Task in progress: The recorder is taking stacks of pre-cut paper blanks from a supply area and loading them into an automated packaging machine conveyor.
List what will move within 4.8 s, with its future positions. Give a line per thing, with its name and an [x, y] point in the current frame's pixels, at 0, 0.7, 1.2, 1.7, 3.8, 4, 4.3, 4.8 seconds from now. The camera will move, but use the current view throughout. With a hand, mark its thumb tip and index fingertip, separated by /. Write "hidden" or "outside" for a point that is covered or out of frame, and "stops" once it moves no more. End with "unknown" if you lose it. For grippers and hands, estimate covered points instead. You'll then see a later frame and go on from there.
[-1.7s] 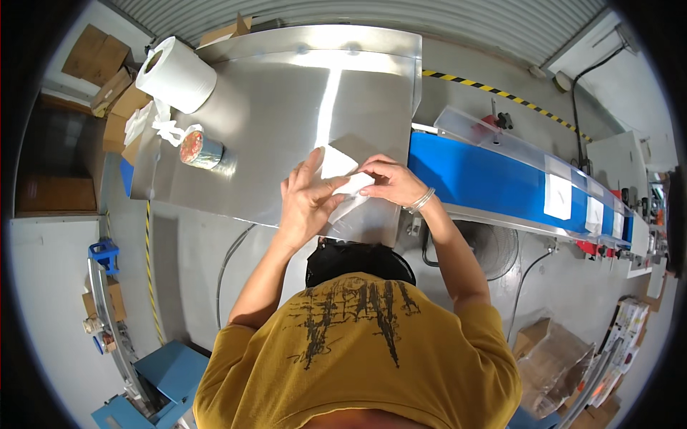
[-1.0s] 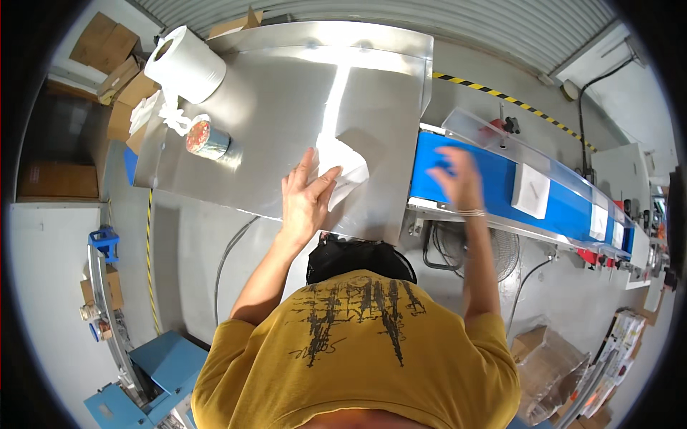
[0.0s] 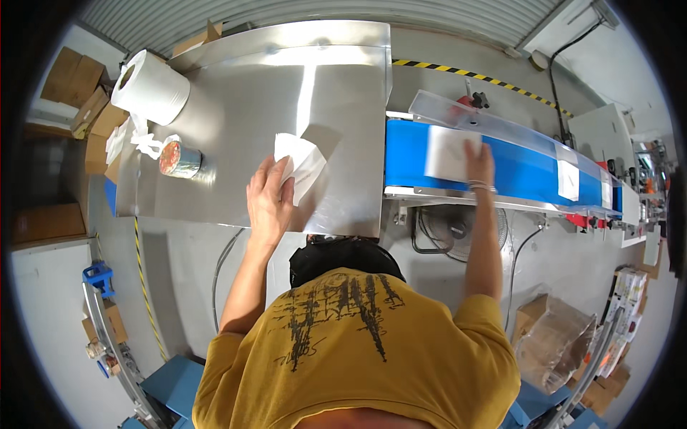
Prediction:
white folded paper bundle: [452, 153] [552, 180] [552, 180] [552, 180] hidden hidden hidden hidden
white folded paper bundle: hidden [318, 170] [509, 164] [572, 183] hidden hidden hidden hidden
white folded paper bundle: [294, 161] [296, 148] [296, 165] [423, 192] hidden hidden hidden hidden
left hand: [289, 180]/[286, 158] [296, 180]/[294, 161] [283, 176]/[282, 159] [415, 178]/[427, 159] [286, 384]/[297, 384] [260, 399]/[269, 399] [242, 406]/[249, 407] outside
right hand: [465, 146]/[471, 146] [334, 175]/[330, 157] [517, 150]/[526, 154] [437, 172]/[425, 167] [296, 309]/[298, 305] [263, 318]/[267, 318] [246, 336]/[247, 336] [272, 368]/[274, 367]

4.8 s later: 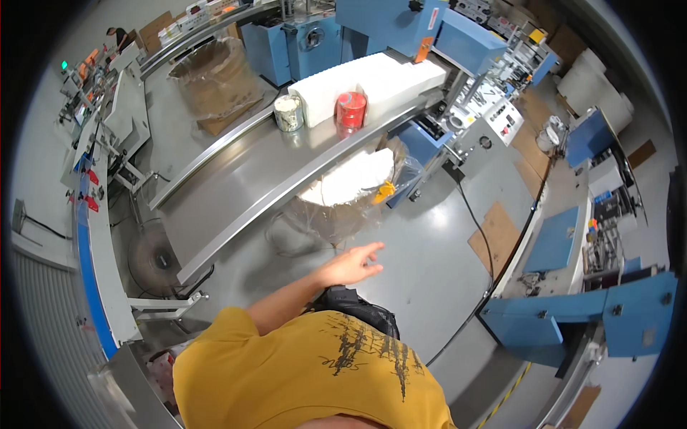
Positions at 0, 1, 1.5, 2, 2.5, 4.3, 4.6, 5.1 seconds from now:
left hand: [379, 270]/[381, 248] [324, 131]/[322, 120] [319, 133]/[314, 111] [302, 147]/[291, 131] [302, 147]/[294, 134] [312, 162]/[298, 150] [410, 163]/[400, 158] [480, 245]/[465, 218]
right hand: [386, 308]/[387, 306] [406, 242]/[408, 248] [422, 242]/[423, 247] [417, 253]/[416, 250] [403, 295]/[402, 294] [452, 275]/[449, 272] [441, 255]/[440, 255] [400, 240]/[403, 245]

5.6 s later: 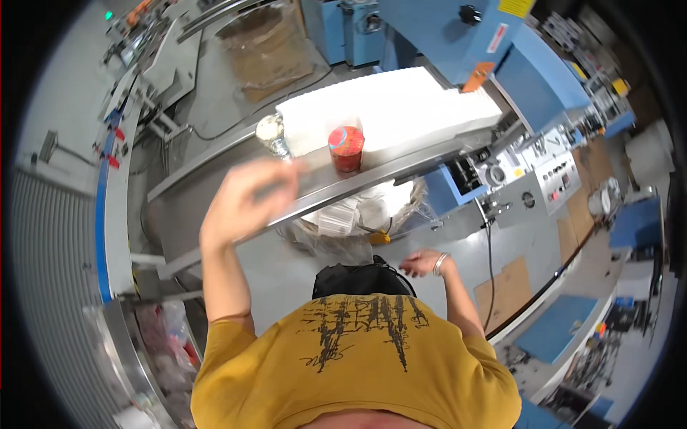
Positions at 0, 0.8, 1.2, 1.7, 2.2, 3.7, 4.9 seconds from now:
long stack of white folded paper: [349, 101] [349, 101] [349, 101] [349, 101] [353, 109] [332, 117] [213, 206]
pale patterned can: [273, 134] [273, 134] [269, 134] [277, 179] stops
left hand: [291, 197]/[297, 174] [317, 154]/[317, 153] [277, 149]/[262, 118] [295, 114]/[299, 128] [307, 117]/[299, 120] [290, 120]/[287, 127] [175, 216]/[177, 210]
right hand: [400, 266]/[404, 272] [336, 156]/[333, 142] [288, 145]/[283, 134] [307, 141]/[308, 118] [418, 77]/[419, 76] [373, 90]/[395, 95] [233, 196]/[270, 181]

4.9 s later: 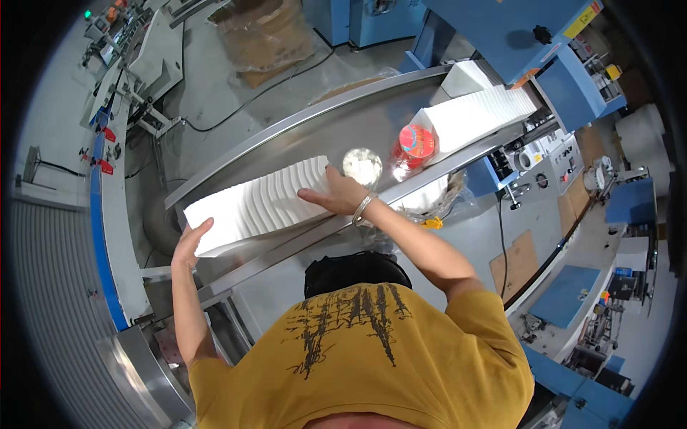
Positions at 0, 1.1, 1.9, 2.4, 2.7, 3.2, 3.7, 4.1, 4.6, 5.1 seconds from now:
long stack of white folded paper: [260, 204] [320, 189] [327, 182] [274, 209] [277, 206] [265, 209] [140, 345] [155, 376] [162, 380] [159, 392]
pale patterned can: [362, 168] [356, 117] [450, 89] [450, 89] [450, 89] [450, 89] hidden hidden hidden hidden
left hand: [211, 220]/[206, 211] [263, 214]/[243, 208] [262, 208]/[239, 206] [213, 228]/[209, 222] [235, 224]/[233, 217] [238, 229]/[228, 222] [142, 372]/[145, 359] [159, 406]/[169, 399] [169, 413]/[179, 424] [129, 349]/[124, 361]
right hand: [301, 192]/[331, 172] [345, 130]/[353, 109] [385, 143]/[404, 152] [340, 167]/[352, 168] [324, 172]/[339, 164] [325, 163]/[323, 148] [127, 300]/[130, 289] [129, 358]/[134, 353] [128, 361]/[133, 349] [120, 346]/[131, 351]

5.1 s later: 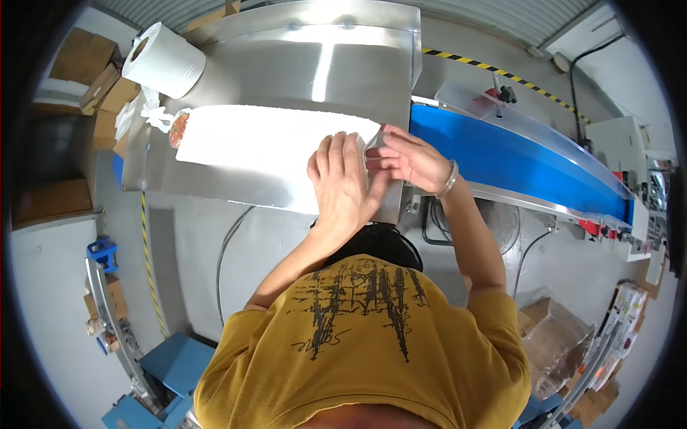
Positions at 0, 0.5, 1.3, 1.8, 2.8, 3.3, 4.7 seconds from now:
long stack of white folded paper: [274, 139] [259, 144] [260, 136] stops
white folded paper bundle: hidden [475, 143] [479, 149] [618, 207] [618, 207] [618, 207] hidden
white folded paper bundle: hidden hidden hidden [401, 155] [567, 181] [567, 181] hidden
white folded paper bundle: hidden hidden hidden hidden [491, 147] [548, 167] [548, 167]
white folded paper bundle: hidden hidden hidden hidden hidden [456, 138] [590, 190]
left hand: [375, 171]/[357, 135] [355, 171]/[358, 147] [348, 165]/[348, 144] [343, 160]/[338, 142] [331, 165]/[333, 148] [321, 162]/[318, 145] [304, 156]/[303, 140]
right hand: [390, 131]/[370, 134] [381, 146]/[375, 121] [483, 133]/[495, 133] [410, 136]/[410, 130] [457, 128]/[477, 118] [467, 128]/[478, 134] [467, 126]/[484, 130]

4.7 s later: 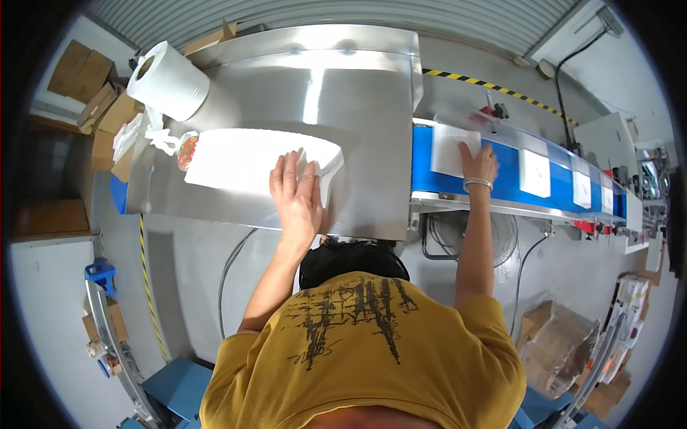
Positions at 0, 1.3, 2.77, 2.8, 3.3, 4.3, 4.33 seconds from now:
white folded paper bundle: [455, 151] [608, 197] [608, 197] [608, 197] hidden hidden hidden
white folded paper bundle: hidden [425, 153] [537, 170] stops
white folded paper bundle: hidden hidden [435, 155] [443, 154] [563, 179] stops
white folded paper bundle: hidden hidden hidden hidden [321, 160] [520, 166] [520, 166]
left hand: [313, 180]/[312, 164] [297, 180]/[295, 164] [279, 176]/[278, 160] [279, 176]/[279, 160] [273, 173]/[265, 157] [263, 175]/[264, 159] [263, 175]/[265, 160]
right hand: [462, 142]/[478, 145] [442, 144]/[449, 148] [444, 146]/[452, 146] [454, 146]/[464, 146] [338, 153]/[345, 146] [440, 142]/[451, 145] [440, 141]/[453, 140]

